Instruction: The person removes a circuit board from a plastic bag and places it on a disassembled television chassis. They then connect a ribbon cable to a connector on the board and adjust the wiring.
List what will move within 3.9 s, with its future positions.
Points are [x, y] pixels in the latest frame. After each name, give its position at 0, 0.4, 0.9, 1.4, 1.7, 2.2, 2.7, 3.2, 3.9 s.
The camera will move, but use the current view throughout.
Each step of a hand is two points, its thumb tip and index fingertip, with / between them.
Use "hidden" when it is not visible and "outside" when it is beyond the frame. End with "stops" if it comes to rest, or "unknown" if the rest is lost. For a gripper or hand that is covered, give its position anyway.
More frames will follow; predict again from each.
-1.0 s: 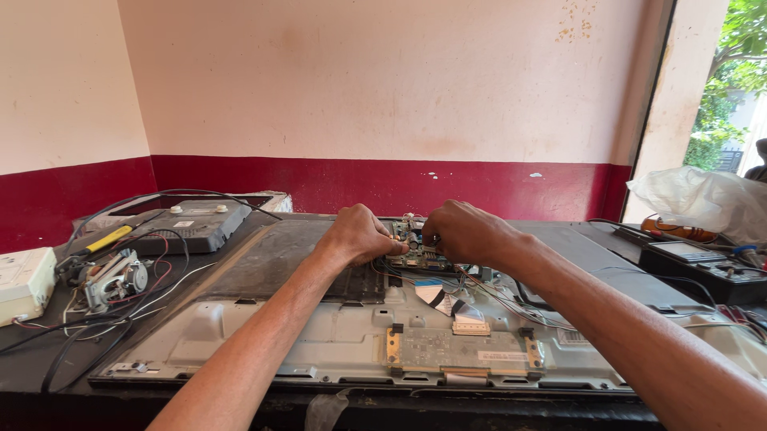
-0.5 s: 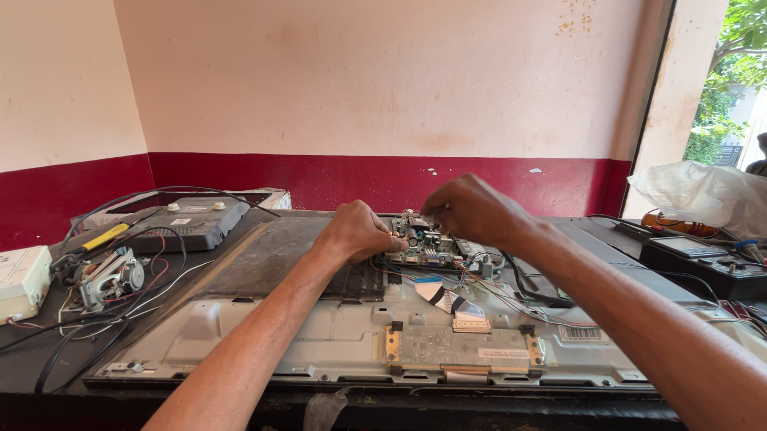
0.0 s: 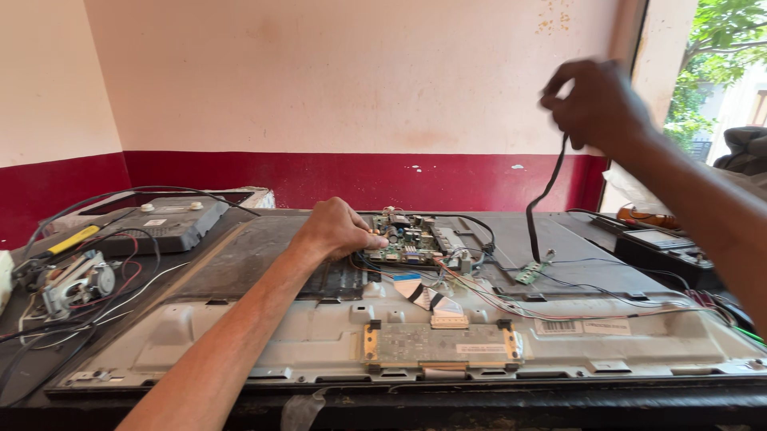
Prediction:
green main circuit board: [405, 242] [405, 241] [400, 240] [399, 239] [401, 239] [403, 239] [408, 240] [409, 240] [406, 224]
flat black cable with connector: [546, 192] [578, 60] [620, 182] [644, 254] [671, 255] stops
left hand: [383, 245]/[365, 240] [379, 245]/[365, 235] [376, 245]/[360, 236] [374, 244]/[359, 233] [374, 242]/[358, 233] [378, 242]/[363, 228] [383, 247]/[364, 220] [387, 242]/[366, 212] [388, 247]/[368, 208]
right hand: [548, 98]/[547, 94] [624, 44]/[631, 31] [683, 174]/[658, 164] [673, 234]/[623, 228] [619, 167]/[607, 162] [442, 216]/[442, 208] [452, 239]/[453, 218] [450, 250]/[445, 206] [453, 245]/[458, 180]

